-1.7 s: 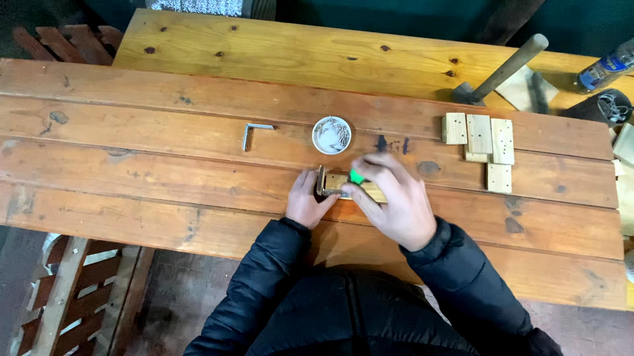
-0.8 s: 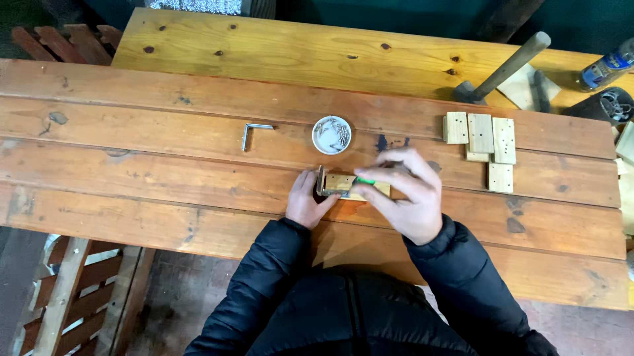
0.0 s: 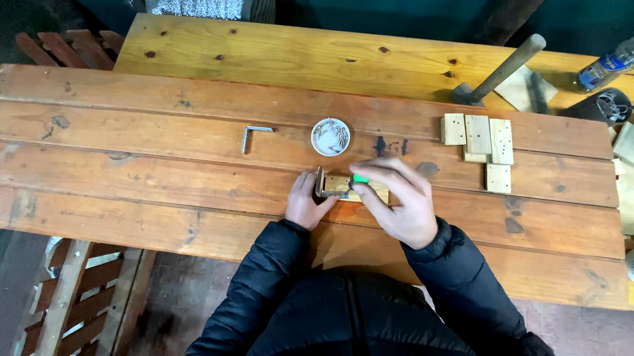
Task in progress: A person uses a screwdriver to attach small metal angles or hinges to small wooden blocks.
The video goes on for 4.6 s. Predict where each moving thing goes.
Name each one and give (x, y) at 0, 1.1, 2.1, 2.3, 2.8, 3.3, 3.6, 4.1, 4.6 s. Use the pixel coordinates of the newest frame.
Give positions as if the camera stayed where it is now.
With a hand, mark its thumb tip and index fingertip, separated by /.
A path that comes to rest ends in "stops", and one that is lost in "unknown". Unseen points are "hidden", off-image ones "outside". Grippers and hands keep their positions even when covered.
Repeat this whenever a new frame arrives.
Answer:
green and black screwdriver: (358, 180) (357, 186) (388, 209) (390, 206) (398, 166) (407, 207) (416, 209) (389, 176) (362, 180)
short wooden block with metal angle: (320, 182) (321, 182) (321, 183) (320, 182) (321, 183) (328, 187) (333, 189) stops
right hand: (356, 182)/(350, 171) (358, 186)/(351, 175) (345, 197)/(353, 191) (347, 196)/(352, 193) (354, 150)/(354, 142) (364, 207)/(363, 187) (371, 209)/(369, 191) (387, 183)/(373, 138) (351, 178)/(348, 158)

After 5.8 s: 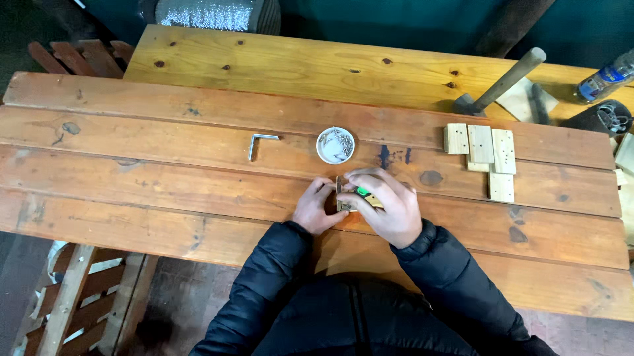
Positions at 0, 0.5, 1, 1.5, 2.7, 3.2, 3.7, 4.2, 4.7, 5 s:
green and black screwdriver: (361, 194) (350, 196) (349, 200) (360, 193) (354, 198) (353, 201) (351, 197) (378, 195) (393, 215) (383, 167)
right hand: (336, 192)/(345, 180) (337, 200)/(340, 183) (342, 199)/(332, 190) (347, 196)/(348, 174) (356, 196)/(342, 186) (344, 204)/(341, 189) (348, 201)/(342, 181) (361, 201)/(363, 182) (357, 211)/(360, 205) (353, 160)/(348, 153)

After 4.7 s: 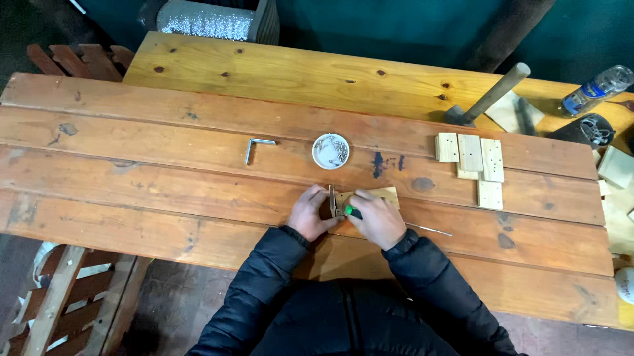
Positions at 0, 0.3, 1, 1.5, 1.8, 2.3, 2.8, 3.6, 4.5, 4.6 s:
green and black screwdriver: (386, 220) (377, 173) (422, 218) (452, 219) (453, 212) (404, 225) (413, 228) (382, 189) (362, 197) (368, 192)
long wooden block: (371, 199) (360, 204) (368, 204) (419, 168) (425, 159) stops
short wooden block with metal angle: (332, 201) (332, 201) (319, 198) (314, 188) (318, 186) (346, 223) (355, 212) stops
left hand: (340, 219)/(334, 197) (343, 219)/(330, 201) (334, 202)/(330, 199) (323, 195)/(316, 200) (319, 201)/(320, 190) (340, 224)/(342, 226) (341, 217)/(339, 192) (346, 223)/(342, 201) stops
right hand: (351, 216)/(355, 209) (348, 166)/(343, 159) (379, 220)/(374, 201) (410, 195)/(424, 182) (412, 184)/(429, 171) (366, 224)/(349, 205) (363, 228)/(366, 201) (375, 193)/(381, 171) (355, 199)/(350, 186) (362, 196)/(356, 180)

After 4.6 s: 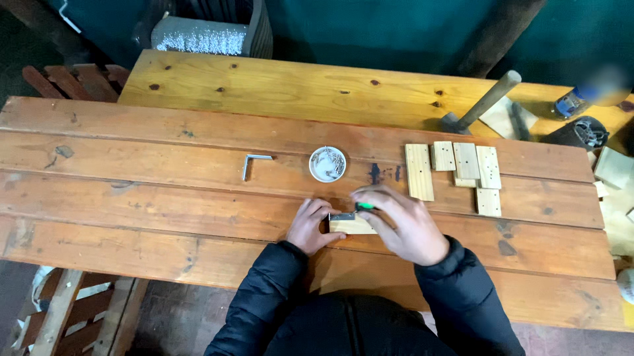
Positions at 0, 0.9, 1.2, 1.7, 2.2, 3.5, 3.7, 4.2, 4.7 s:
green and black screwdriver: (362, 208) (381, 203) (375, 204) (370, 202) (369, 202) (371, 206) (382, 194) (394, 227) (381, 192)
right hand: (356, 211)/(349, 196) (380, 197)/(378, 192) (371, 213)/(365, 211) (368, 199)/(370, 189) (372, 203)/(372, 182) (371, 208)/(372, 188) (395, 193)/(392, 166) (349, 217)/(358, 212) (346, 182)/(343, 174)

